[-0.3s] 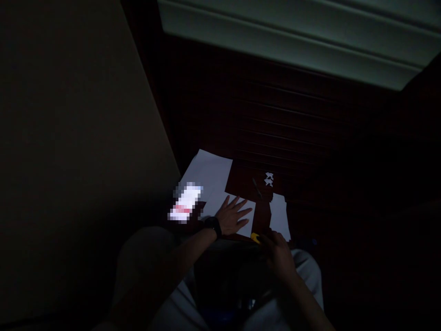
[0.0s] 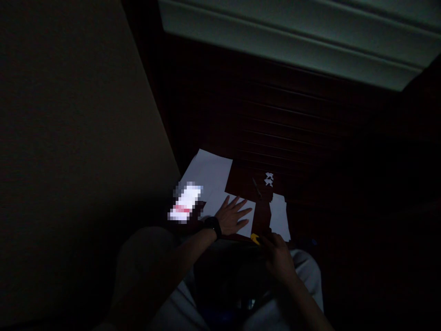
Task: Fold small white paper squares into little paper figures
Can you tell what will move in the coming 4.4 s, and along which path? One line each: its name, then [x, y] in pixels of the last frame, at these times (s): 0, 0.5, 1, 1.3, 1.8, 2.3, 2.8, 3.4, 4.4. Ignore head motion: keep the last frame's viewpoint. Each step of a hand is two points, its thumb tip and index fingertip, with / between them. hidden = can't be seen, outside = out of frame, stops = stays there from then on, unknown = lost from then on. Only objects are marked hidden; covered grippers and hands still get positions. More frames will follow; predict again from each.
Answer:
right hand: [265, 248]/[259, 235] [265, 249]/[259, 235] [267, 251]/[259, 235] [267, 251]/[259, 235] [268, 250]/[258, 233] [266, 252]/[258, 236] [264, 250]/[260, 235] [265, 252]/[259, 235] [266, 263]/[257, 241]

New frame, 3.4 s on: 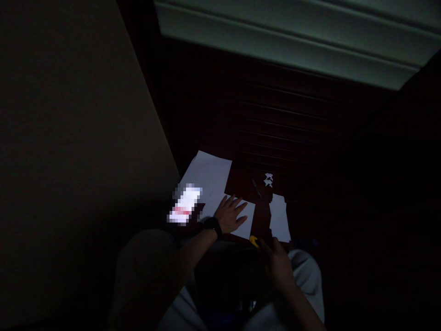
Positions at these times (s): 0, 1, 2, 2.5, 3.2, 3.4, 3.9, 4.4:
yellow utility knife: [257, 244] [255, 248] [248, 245] [246, 245] [245, 245] [245, 245] [244, 244] [240, 242]
right hand: [266, 253]/[259, 236] [267, 264]/[257, 242] [258, 257]/[252, 240] [255, 257]/[249, 240] [254, 256]/[249, 240] [253, 253]/[249, 239] [252, 254]/[248, 240] [249, 253]/[244, 238]

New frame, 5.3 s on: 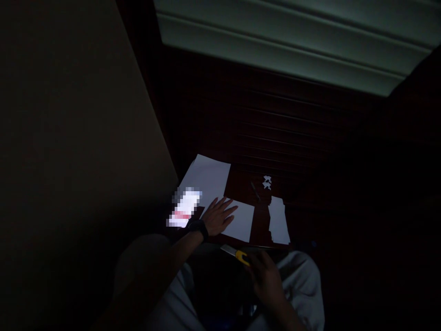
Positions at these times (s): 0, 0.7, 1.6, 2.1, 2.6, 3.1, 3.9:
yellow utility knife: [243, 257] [276, 209] [278, 220] stops
white paper sheet: [227, 219] [227, 219] [234, 212] [235, 228] [232, 227] [230, 229] [202, 208]
left hand: [233, 218]/[238, 207] [235, 245]/[237, 220] [223, 209]/[228, 211] [216, 206]/[224, 204] [216, 199]/[218, 202] [213, 197]/[214, 206] [182, 191]/[186, 193]
right hand: [251, 267]/[247, 254] [276, 213]/[283, 216] [246, 227]/[251, 212] [250, 224]/[249, 228] [248, 226]/[250, 236] [246, 226]/[251, 238] unknown

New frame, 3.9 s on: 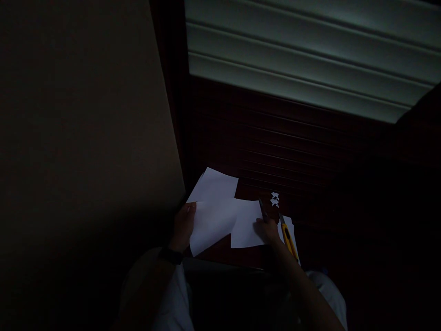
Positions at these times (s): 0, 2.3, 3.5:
white paper sheet: [212, 223] [236, 250] [248, 271]
left hand: [195, 205]/[198, 207] [223, 225]/[224, 227] [227, 242]/[225, 246]

